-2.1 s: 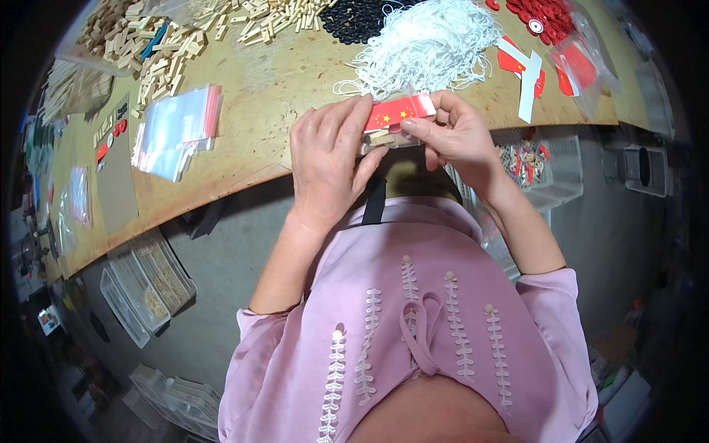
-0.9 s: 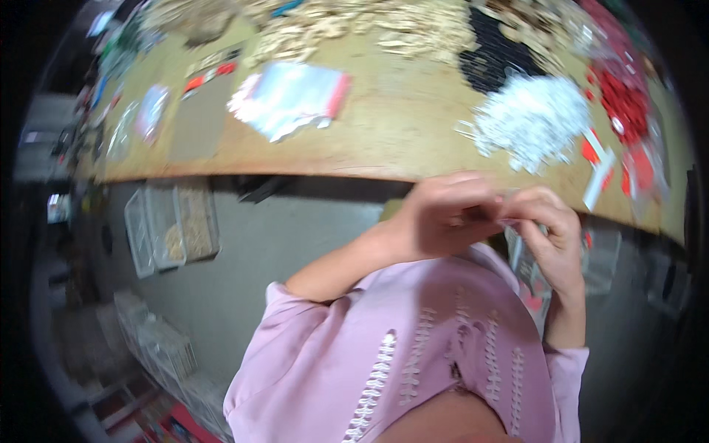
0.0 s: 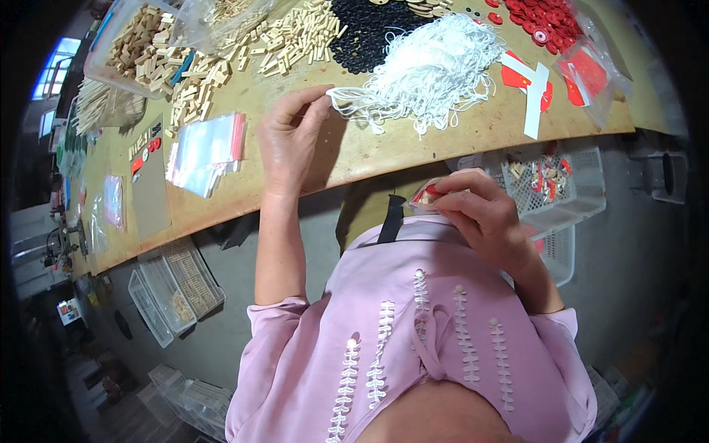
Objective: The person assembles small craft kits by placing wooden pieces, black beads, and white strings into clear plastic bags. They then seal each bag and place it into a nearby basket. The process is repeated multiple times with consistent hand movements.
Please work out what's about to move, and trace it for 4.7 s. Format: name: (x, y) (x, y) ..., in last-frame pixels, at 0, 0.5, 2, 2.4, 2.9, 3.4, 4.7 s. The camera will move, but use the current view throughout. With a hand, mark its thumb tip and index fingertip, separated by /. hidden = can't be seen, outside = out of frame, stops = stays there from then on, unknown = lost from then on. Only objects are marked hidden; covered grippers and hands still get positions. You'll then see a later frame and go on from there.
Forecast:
clear zip bag with kit parts: (428, 196) (412, 193) (406, 205) (399, 199) (405, 205) (438, 199) hidden
red flag sticker with yellow stars: (431, 193) hidden (405, 206) (395, 201) (397, 208) (439, 200) hidden
small white string bundle: (350, 100) (419, 167) hidden (412, 208) (416, 208) hidden hidden
left hand: (327, 101)/(329, 91) (399, 189)/(402, 174) (395, 193)/(394, 189) (374, 175)/(376, 178) (402, 185)/(396, 184) (375, 203)/(368, 204) (330, 180)/(325, 182)
right hand: (442, 210)/(444, 206) (421, 201)/(422, 198) (420, 193)/(417, 186) (432, 181)/(426, 171) (417, 183)/(416, 179) (467, 179)/(463, 177) (383, 179)/(372, 178)

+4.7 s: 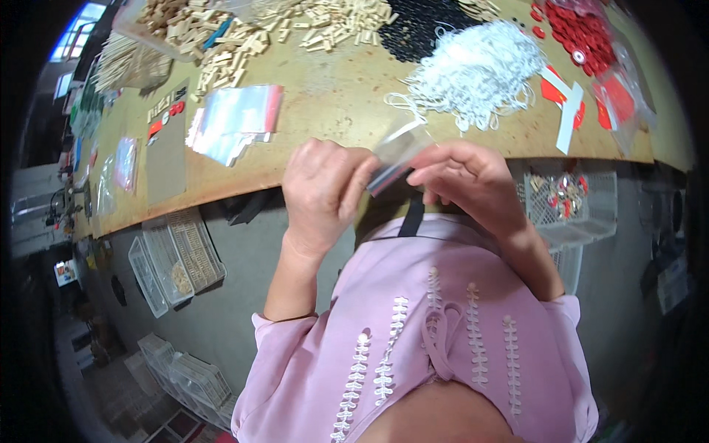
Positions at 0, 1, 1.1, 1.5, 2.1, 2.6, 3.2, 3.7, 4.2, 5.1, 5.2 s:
small clear zip bag: (397, 155) (433, 180) (437, 178) (410, 192) (422, 202) (414, 187) (410, 186) (412, 195) (402, 194) (422, 170) (419, 168)
small rectangular wooden block: hidden hidden hidden hidden hidden hidden (381, 181) (416, 185) (407, 196) hidden hidden
left hand: (370, 163)/(365, 164) (414, 181)/(423, 174) (419, 193)/(426, 190) (390, 203)/(389, 193) (256, 60)/(250, 58) (256, 73)/(245, 65) (380, 190)/(388, 176) (396, 189)/(400, 178) (296, 31)/(284, 25) (401, 163)/(411, 144) (399, 160)/(406, 135)
right hand: (423, 170)/(412, 167) (434, 175)/(444, 200) (446, 167)/(451, 194) (438, 191)/(434, 187) (451, 195)/(445, 191) (446, 187)/(440, 183) (430, 199)/(425, 194) (428, 203)/(417, 196) (433, 205)/(424, 199) (442, 187)/(435, 178) (442, 190)/(435, 182)

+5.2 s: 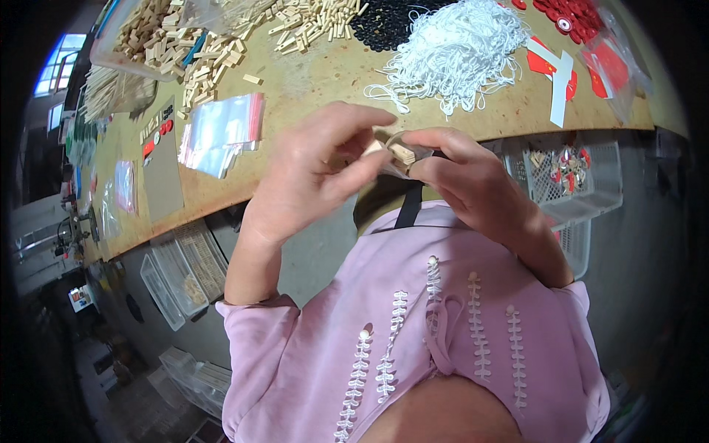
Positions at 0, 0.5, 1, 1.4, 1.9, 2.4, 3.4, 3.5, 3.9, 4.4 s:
small clear zip bag: (403, 158) (407, 158) (416, 162) (415, 162) (411, 166) (416, 154) (414, 158) (416, 163) (423, 165) (428, 173)
few short wooden dowels: hidden hidden hidden (316, 47) (352, 74) (412, 132) hidden hidden hidden hidden
left hand: (381, 154)/(385, 127) (329, 87)/(325, 82) (335, 26)/(320, 24) (317, 33)/(310, 35) (317, 44)/(308, 43) (404, 142)/(395, 135) (390, 89)/(388, 81) (364, 47)/(363, 41) (414, 3)/outside (408, 16)/outside
right hand: (431, 178)/(421, 172) (441, 175)/(430, 168) (444, 176)/(438, 169) (442, 179)/(439, 170) (438, 182)/(434, 174) (440, 168)/(428, 154) (440, 176)/(433, 169) (442, 180)/(434, 173) (445, 182)/(440, 174) (446, 186)/(442, 176)

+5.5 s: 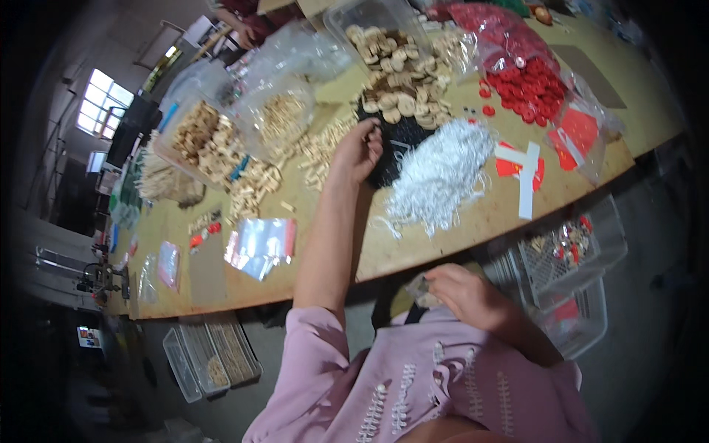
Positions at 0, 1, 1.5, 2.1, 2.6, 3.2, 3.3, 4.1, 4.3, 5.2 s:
handful of black beads: (369, 137) (380, 141) (386, 142) (368, 132) (368, 130) (367, 131) (368, 130) (362, 143) (361, 146) hidden
left hand: (370, 120)/(374, 122) (370, 129)/(386, 123) (383, 129)/(391, 124) (345, 123)/(365, 106) (356, 126)/(370, 100) (354, 128)/(369, 100) (356, 128)/(370, 100) (355, 126)/(364, 115) (359, 124)/(367, 116) (371, 116)/(388, 113)
right hand: (437, 296)/(434, 291) (435, 297)/(430, 288) (438, 292)/(436, 288) (433, 297)/(430, 291) (432, 297)/(429, 292) (432, 298)/(431, 294) (432, 297)/(432, 293) (425, 305)/(420, 299) (426, 304)/(423, 299) (435, 298)/(434, 294)

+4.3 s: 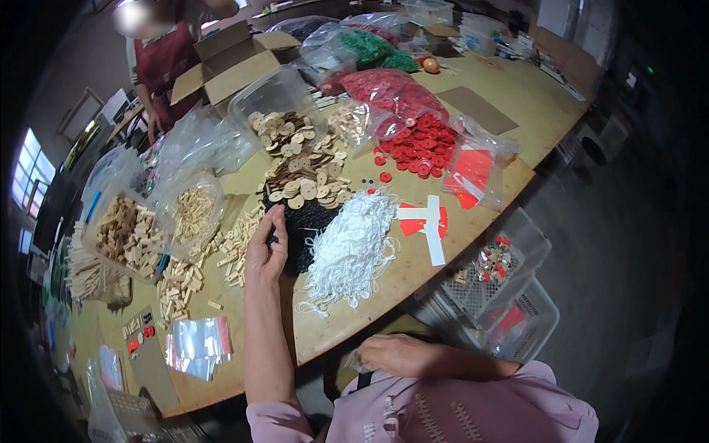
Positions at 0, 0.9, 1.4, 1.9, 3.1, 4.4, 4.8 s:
small clear zip bag: (356, 361) (364, 362) (359, 360) (361, 357) (362, 361) (360, 347) (317, 301)
handful of black beads: (273, 236) hidden hidden hidden (282, 224) (276, 236) (271, 272)
left hand: (268, 215)/(274, 205) (278, 205)/(293, 199) (265, 213)/(276, 204) (269, 217)/(276, 205) (255, 214)/(276, 190) (255, 222)/(268, 209) (238, 248)/(258, 235)
right hand: (373, 365)/(367, 361) (379, 358)/(377, 355) (372, 363)/(373, 361) (373, 362)/(368, 356) (375, 363)/(372, 358) (385, 339)/(377, 337) (343, 314)/(331, 304)

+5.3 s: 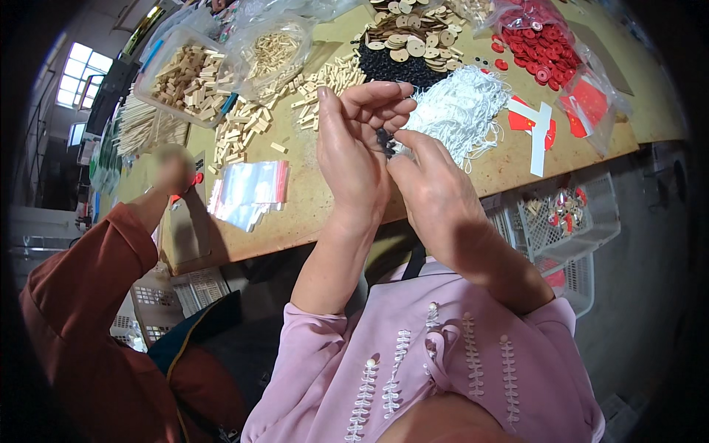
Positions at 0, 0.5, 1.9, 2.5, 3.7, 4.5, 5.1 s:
small clear zip bag: (397, 153) (398, 159) (506, 134) (505, 148) (496, 150) (490, 161) (481, 162)
handful of black beads: (384, 141) (399, 155) hidden hidden hidden hidden hidden
plastic supply bag of wooden pegs: (474, 8) (474, 8) (474, 8) (485, 13) (462, 13) outside (464, 2)
left hand: (314, 91)/(388, 87) (325, 108)/(412, 111) (492, 90)/(499, 82) (490, 2)/(484, 0) outside outside outside
right hand: (402, 180)/(399, 165) (405, 185)/(401, 172) (517, 154)/(518, 146) (517, 173)/(518, 161) (510, 173)/(508, 161) (509, 193)/(503, 177) (499, 198)/(492, 183)

